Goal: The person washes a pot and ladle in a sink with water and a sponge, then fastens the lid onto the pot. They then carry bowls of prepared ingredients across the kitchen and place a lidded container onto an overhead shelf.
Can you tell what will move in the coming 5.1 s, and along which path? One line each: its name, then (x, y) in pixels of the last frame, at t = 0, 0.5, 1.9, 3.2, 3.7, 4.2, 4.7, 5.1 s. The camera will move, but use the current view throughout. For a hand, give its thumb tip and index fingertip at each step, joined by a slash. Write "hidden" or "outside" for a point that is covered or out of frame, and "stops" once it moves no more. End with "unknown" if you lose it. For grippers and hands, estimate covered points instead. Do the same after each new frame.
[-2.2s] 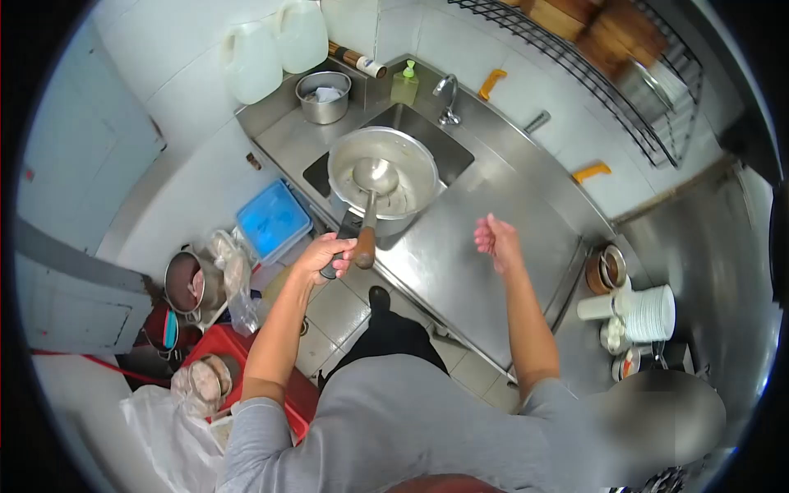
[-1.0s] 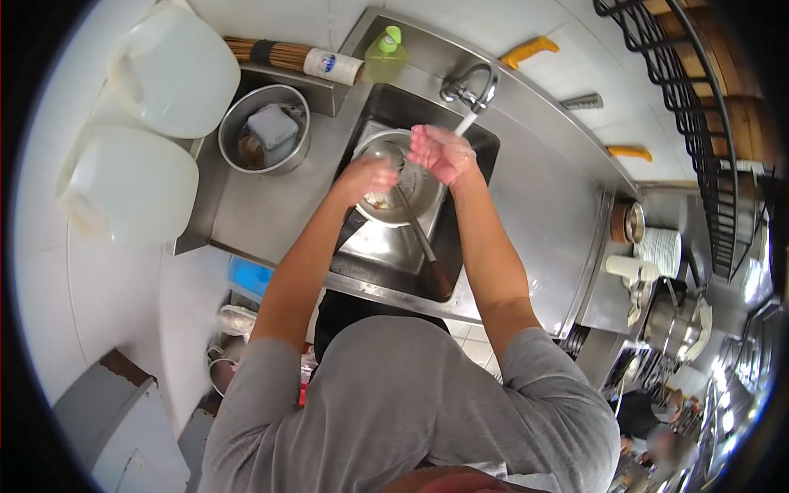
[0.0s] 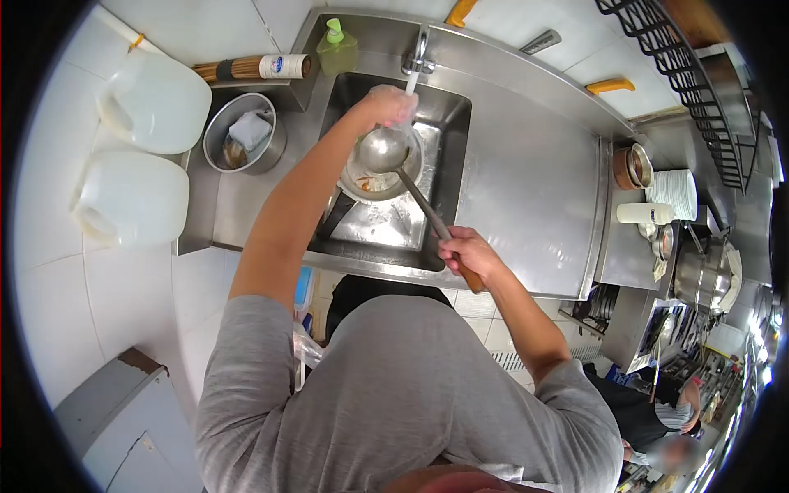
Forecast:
steel ladle with wooden handle: (424, 206) (499, 206) (468, 211) (322, 199) (219, 201) (342, 233) (375, 209) (381, 164)
left hand: (418, 100)/(410, 109) (417, 106)/(406, 127) (408, 138)/(410, 138) (386, 150)/(391, 143) (388, 155)/(388, 158) (389, 173)/(399, 182) (394, 168)/(394, 179) (385, 140)/(396, 144)
right hand: (442, 246)/(440, 244) (512, 280)/(508, 231) (466, 252)/(454, 233) (423, 265)/(416, 246) (388, 264)/(387, 242) (433, 227)/(424, 230) (425, 87)/(414, 91) (385, 86)/(376, 94)

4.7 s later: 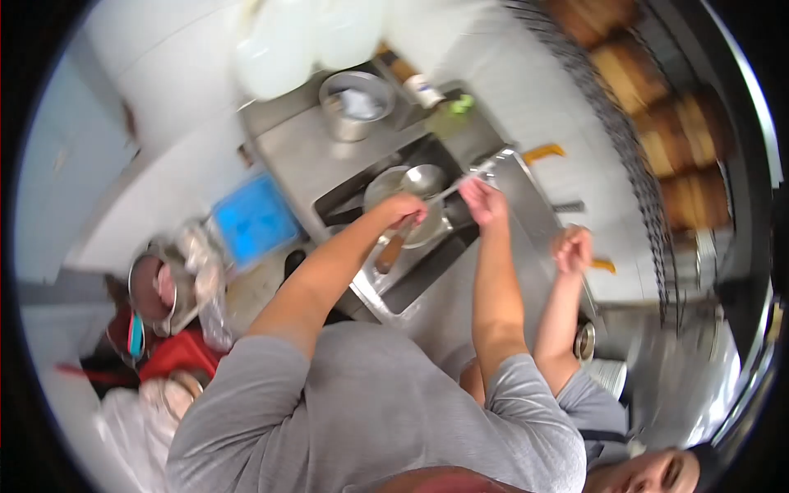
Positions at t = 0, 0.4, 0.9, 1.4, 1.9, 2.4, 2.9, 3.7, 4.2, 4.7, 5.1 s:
metal saucepan with black handle: (404, 207) (404, 207) (404, 207) (404, 207) (404, 207) (404, 207) (404, 207) (404, 207) (426, 205) (408, 204) (403, 222)
steel ladle with wooden handle: (406, 217) (419, 201) (421, 226) (418, 240) (418, 223) (436, 223) (427, 228) (430, 259) (491, 329) (515, 329) (515, 329)
left hand: (427, 211)/(422, 217) (434, 191)/(438, 200) (435, 202)/(437, 207) (437, 171)/(424, 183) (417, 199)/(429, 191) (469, 163)/(461, 160) (461, 192)/(456, 192) (400, 189)/(396, 172) (413, 207)/(416, 220) (363, 210)/(361, 207) (357, 220)/(362, 207)
right hand: (482, 182)/(473, 179) (461, 160)/(452, 161) (416, 232)/(419, 229) (407, 239)/(401, 242) (405, 216)/(406, 224) (411, 250)/(416, 250) (405, 262)/(421, 259) (415, 267)/(419, 268) (472, 334)/(469, 337) (479, 241)/(484, 237) (459, 172)/(447, 171)

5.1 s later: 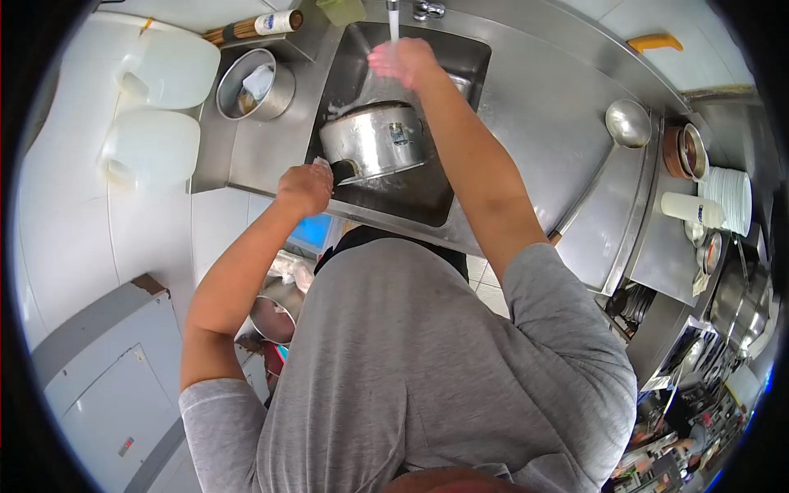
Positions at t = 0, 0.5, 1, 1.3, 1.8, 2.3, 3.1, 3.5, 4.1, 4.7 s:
metal saucepan with black handle: (374, 141) (392, 98) (396, 105) (398, 107) (377, 106) (400, 111) (392, 110) (396, 100) (421, 94) (421, 92)
blue-gray sponge: (259, 81) (259, 81) (259, 81) (259, 81) (259, 81) (259, 81) (223, 84) (405, 111) (400, 97) (396, 85)
chrome gooseneck faucet: (401, 6) (401, 6) (401, 6) (401, 6) (401, 6) outside outside stops
left hand: (317, 188)/(319, 168) (348, 153)/(352, 154) (362, 167)/(354, 162) (353, 166)/(353, 161) (398, 89)/(403, 91) (357, 171)/(353, 164) (347, 159)/(345, 149) (366, 151)/(354, 143) (384, 137)/(371, 124) (385, 139)/(374, 128)
right hand: (380, 47)/(371, 55) (375, 37)/(375, 45) (256, 80)/(256, 76) (255, 90)/(259, 86) (401, 39)/(395, 37) (439, 3)/(423, 17) (226, 82)/(231, 67) (405, 117)/(405, 110) (453, 112)/(458, 112) (396, 90)/(394, 86)

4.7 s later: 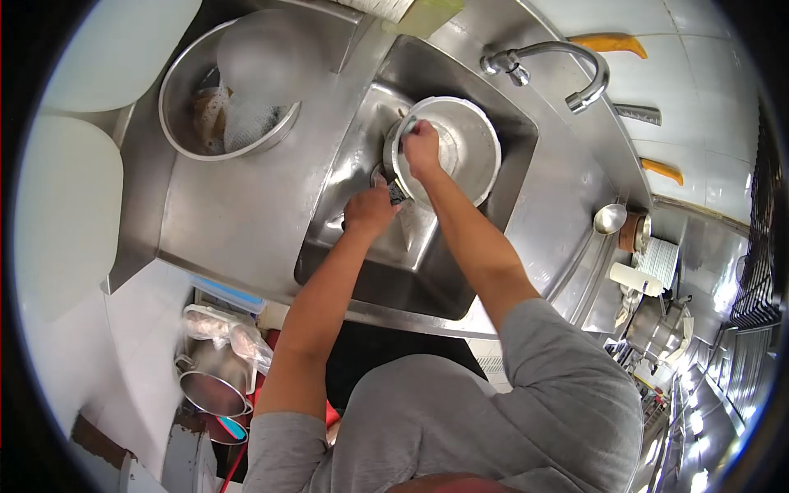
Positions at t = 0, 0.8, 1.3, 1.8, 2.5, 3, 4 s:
blue-gray sponge: (411, 132) (432, 143) hidden hidden hidden hidden (432, 118)
right hand: (406, 137)/(407, 131) (431, 145)/(432, 147) (413, 145)/(410, 142) (467, 143)/(467, 139) (477, 162)/(478, 161) (479, 167)/(484, 169) (437, 110)/(436, 111)

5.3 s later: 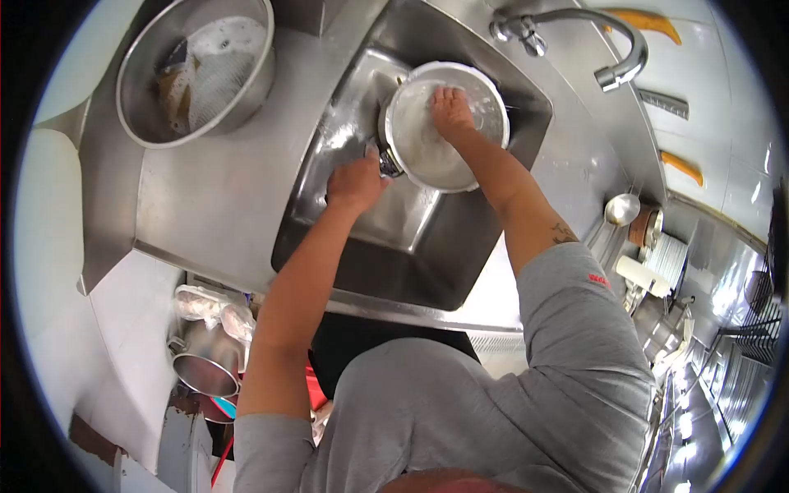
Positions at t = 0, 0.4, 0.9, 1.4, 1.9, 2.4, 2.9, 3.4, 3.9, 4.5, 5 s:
blue-gray sponge: hidden hidden (473, 171) (479, 94) (460, 73) hidden hidden hidden (448, 88) hidden hidden
right hand: (438, 115)/(436, 100) (399, 139)/(400, 138) (477, 174)/(472, 165) (481, 105)/(481, 98) (461, 78)/(459, 70) (396, 131)/(394, 124) (438, 166)/(439, 161) (473, 186)/(472, 177) (443, 83)/(446, 78) (427, 99)/(423, 90) (402, 118)/(393, 120)

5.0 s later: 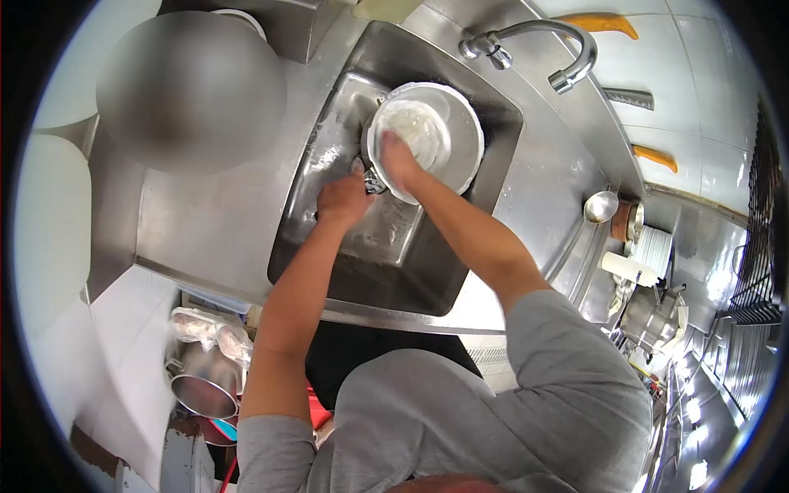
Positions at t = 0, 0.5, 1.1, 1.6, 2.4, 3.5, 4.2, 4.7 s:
metal saucepan with black handle: (424, 143) (424, 143) (423, 142) (422, 142) (417, 153) (442, 212) (462, 156) (458, 203)
blue-gray sponge: hidden hidden (402, 146) (410, 145) (436, 144) (463, 139) (494, 154) (520, 168)
left hand: (373, 197)/(356, 176) (373, 196)/(356, 176) (372, 196)/(355, 178) (371, 191)/(355, 161) (406, 210)/(402, 209) (395, 220)/(421, 192) (411, 203)/(422, 159) (430, 224)/(448, 188)
right hand: (383, 137)/(375, 139) (449, 184)/(451, 176) (405, 162)/(408, 157) (424, 140)/(425, 137) (449, 152)/(445, 140) (463, 152)/(457, 119) (474, 213)/(477, 189) (515, 205)/(527, 172)

